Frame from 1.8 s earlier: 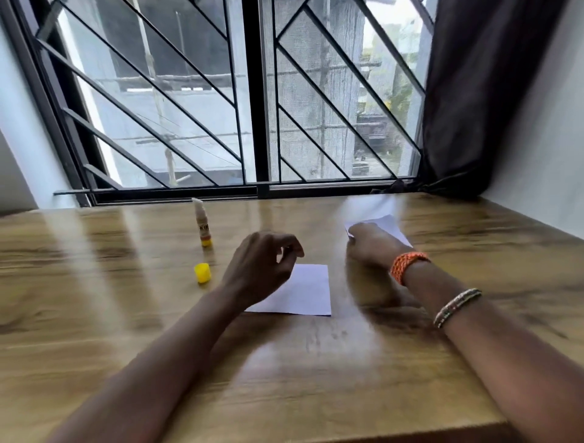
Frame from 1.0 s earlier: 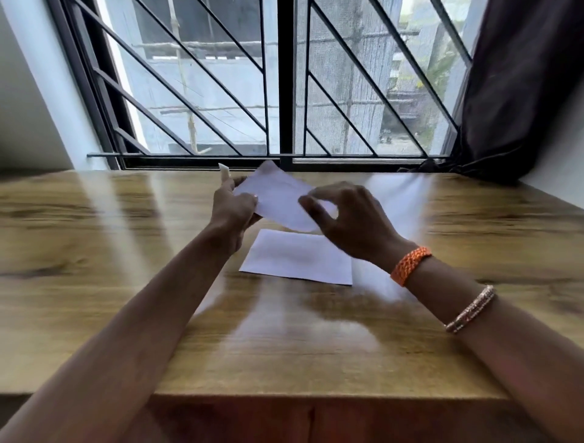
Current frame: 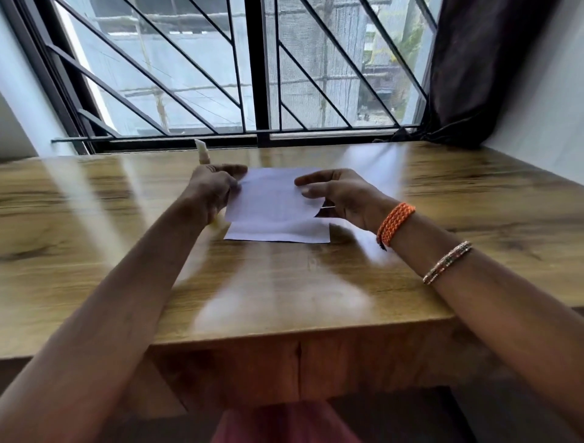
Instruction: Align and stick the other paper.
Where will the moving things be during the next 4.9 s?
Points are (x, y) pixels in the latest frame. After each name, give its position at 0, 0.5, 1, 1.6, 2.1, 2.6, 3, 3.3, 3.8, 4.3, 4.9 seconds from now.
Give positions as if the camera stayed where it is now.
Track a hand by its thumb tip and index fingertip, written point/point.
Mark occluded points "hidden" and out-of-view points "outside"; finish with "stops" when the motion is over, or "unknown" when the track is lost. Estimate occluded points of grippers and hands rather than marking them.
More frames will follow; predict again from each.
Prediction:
white paper sheet: (274, 195) (282, 210) (273, 215) (274, 217) (274, 217) (274, 218) (274, 219) (275, 219) (277, 218) (277, 219) (282, 217)
left hand: (235, 191)/(244, 170) (220, 198)/(233, 185) (224, 197)/(228, 184) (224, 195)/(230, 185) (226, 195)/(233, 189) (216, 197)/(231, 190) (221, 190)/(243, 182) (252, 212)/(270, 203) (258, 215)/(258, 190) (258, 216)/(256, 200) (251, 214)/(255, 201)
right hand: (302, 197)/(293, 185) (318, 214)/(311, 200) (307, 212)/(300, 203) (306, 216)/(300, 205) (311, 216)/(302, 205) (310, 216)/(301, 206) (309, 217)/(301, 207) (310, 217)/(300, 207) (309, 217)/(300, 207) (316, 219)/(312, 211) (317, 220)/(314, 209)

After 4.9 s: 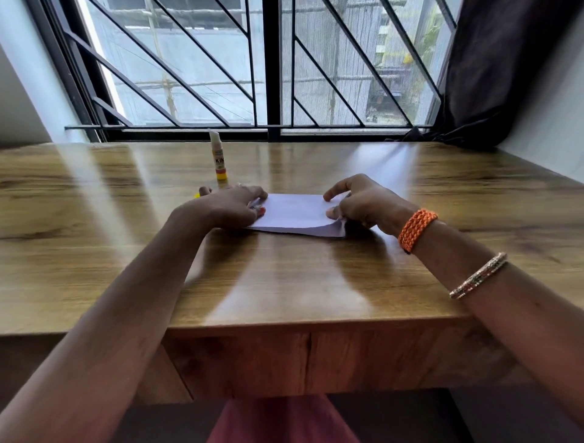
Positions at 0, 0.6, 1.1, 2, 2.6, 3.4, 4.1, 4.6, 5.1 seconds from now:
white paper sheet: (294, 211) (302, 214) (302, 213) (297, 213) (301, 214) (298, 214) (283, 214) (271, 215) (284, 221)
left hand: (263, 206)/(266, 193) (280, 211)/(264, 192) (282, 212)/(263, 193) (278, 212)/(263, 192) (280, 214)/(264, 193) (265, 209)/(266, 193) (257, 209)/(259, 191) (228, 203)/(263, 189) (220, 197)/(237, 164)
right hand: (329, 216)/(327, 204) (324, 219)/(330, 199) (321, 229)/(331, 198) (293, 227)/(314, 169) (328, 197)/(364, 154) (324, 200)/(351, 159) (282, 214)/(291, 196) (267, 212)/(272, 196) (259, 202)/(265, 187)

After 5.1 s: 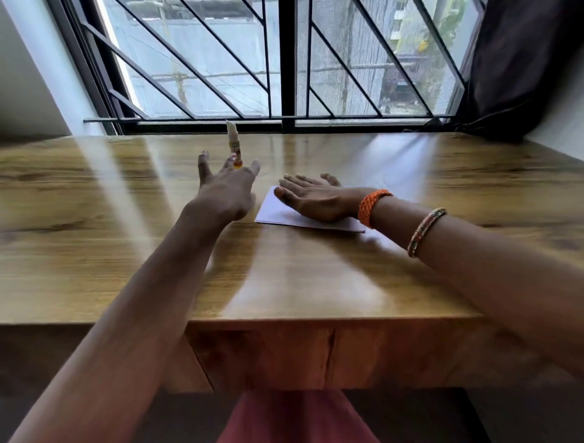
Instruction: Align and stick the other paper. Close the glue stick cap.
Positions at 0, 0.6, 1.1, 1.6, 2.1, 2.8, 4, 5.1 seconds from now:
white paper sheet: (301, 213) (314, 199) (311, 208) (308, 209) (308, 202) (375, 188) (451, 237) (451, 237)
white paper sheet: hidden hidden hidden hidden (306, 208) (369, 193) hidden hidden
glue stick with yellow base: (235, 146) (235, 146) (235, 146) (235, 146) (235, 146) (235, 146) (235, 146) (297, 140)
left hand: (238, 189)/(254, 155) (254, 188)/(275, 159) (280, 184)/(277, 179) (276, 179)/(269, 176) (281, 163)/(278, 153) (320, 170)/(322, 156) (248, 155)/(229, 149) (306, 148)/(310, 146)
right hand: (276, 193)/(282, 179) (256, 213)/(259, 192) (328, 184)/(323, 201) (307, 172)/(302, 174) (296, 171)/(292, 170) (409, 157)/(408, 125) (256, 162)/(255, 163) (314, 144)/(330, 147)

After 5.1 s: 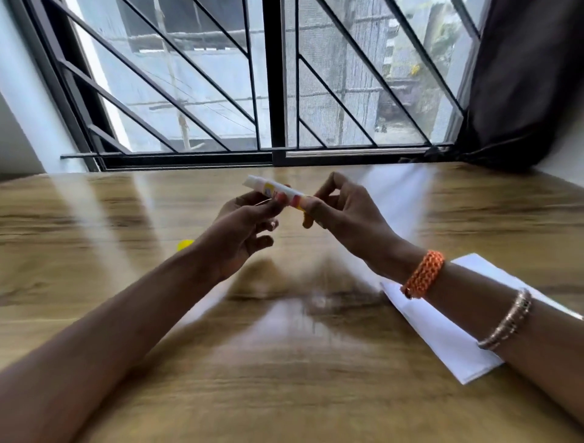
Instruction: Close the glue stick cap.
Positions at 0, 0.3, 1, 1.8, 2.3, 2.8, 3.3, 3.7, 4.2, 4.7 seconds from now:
glue stick with yellow base: (278, 192) (282, 197) (280, 193) (285, 186) (286, 189) (283, 190) (282, 194) (285, 207) (282, 196) (278, 194)
left hand: (289, 202)/(294, 198) (292, 197)/(298, 206) (290, 197)/(300, 193) (294, 191)/(302, 184) (291, 183)/(303, 193) (290, 188)/(297, 195) (295, 200)/(298, 192) (300, 200)/(294, 211) (291, 199)/(291, 200) (285, 187)/(286, 196)
right hand: (297, 199)/(317, 202) (301, 215)/(319, 207) (300, 202)/(316, 202) (295, 196)/(315, 192) (310, 188)/(311, 185) (305, 203)/(321, 198) (300, 206)/(311, 201) (305, 225)/(319, 215) (298, 212)/(308, 205) (293, 207)/(303, 211)

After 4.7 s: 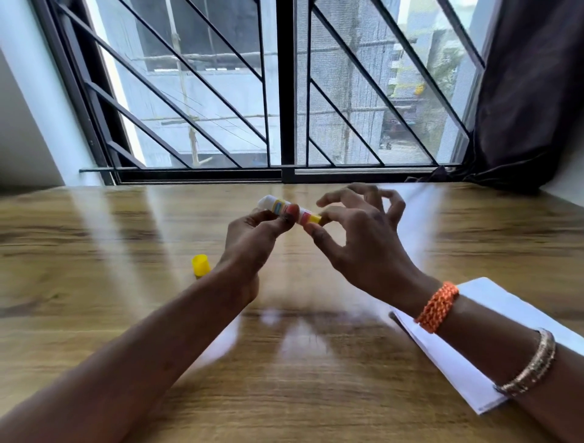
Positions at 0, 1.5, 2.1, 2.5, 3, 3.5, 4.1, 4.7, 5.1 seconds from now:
glue stick with yellow base: (290, 211) (294, 205) (296, 205) (294, 204) (297, 203) (296, 201) (298, 198) (301, 210) (305, 199)
left hand: (297, 204)/(298, 213) (308, 210)/(304, 201) (307, 209)/(307, 204) (303, 211)/(310, 205) (298, 204)/(305, 204) (302, 201)/(307, 197) (302, 198)/(306, 200) (306, 211)/(310, 217) (307, 191)/(314, 199)
right hand: (305, 223)/(314, 228) (310, 210)/(307, 226) (300, 221)/(314, 218) (308, 210)/(308, 226) (321, 220)/(324, 208) (320, 197)/(306, 227) (313, 214)/(321, 201) (307, 213)/(308, 237) (327, 209)/(337, 195)

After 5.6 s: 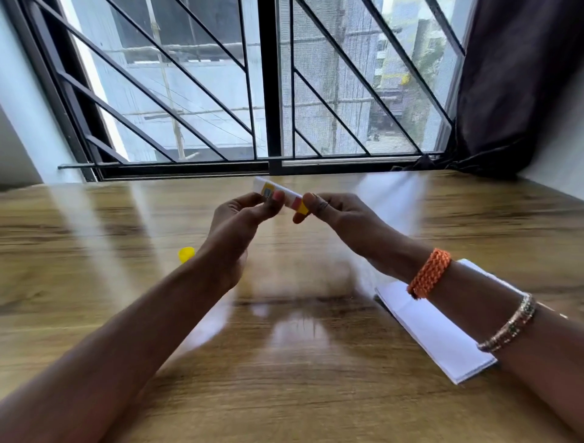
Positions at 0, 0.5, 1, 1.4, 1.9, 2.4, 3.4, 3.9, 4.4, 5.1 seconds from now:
glue stick with yellow base: (282, 195) (280, 190) (279, 184) (276, 186) (280, 188) (278, 197) (171, 207) (221, 220) (237, 230) (256, 240)
yellow glue stick cap: (186, 254) (186, 254) (186, 254) (186, 254) (186, 254) (186, 254) (181, 251) (249, 212) (259, 215) hidden
left hand: (286, 192)/(290, 196) (280, 173)/(297, 189) (275, 181)/(284, 185) (271, 185)/(278, 185) (274, 180)/(282, 188) (278, 187)/(290, 192) (186, 201)/(180, 198) (229, 220)/(231, 207) (242, 234)/(248, 225) (265, 254)/(263, 247)
right hand: (302, 193)/(292, 223) (297, 202)/(311, 197) (297, 193)/(299, 207) (294, 198)/(286, 210) (294, 209)/(301, 202) (288, 205)/(289, 220) (173, 257)/(184, 250) (239, 218)/(244, 207) (255, 228)/(259, 214) (266, 232)/(278, 253)

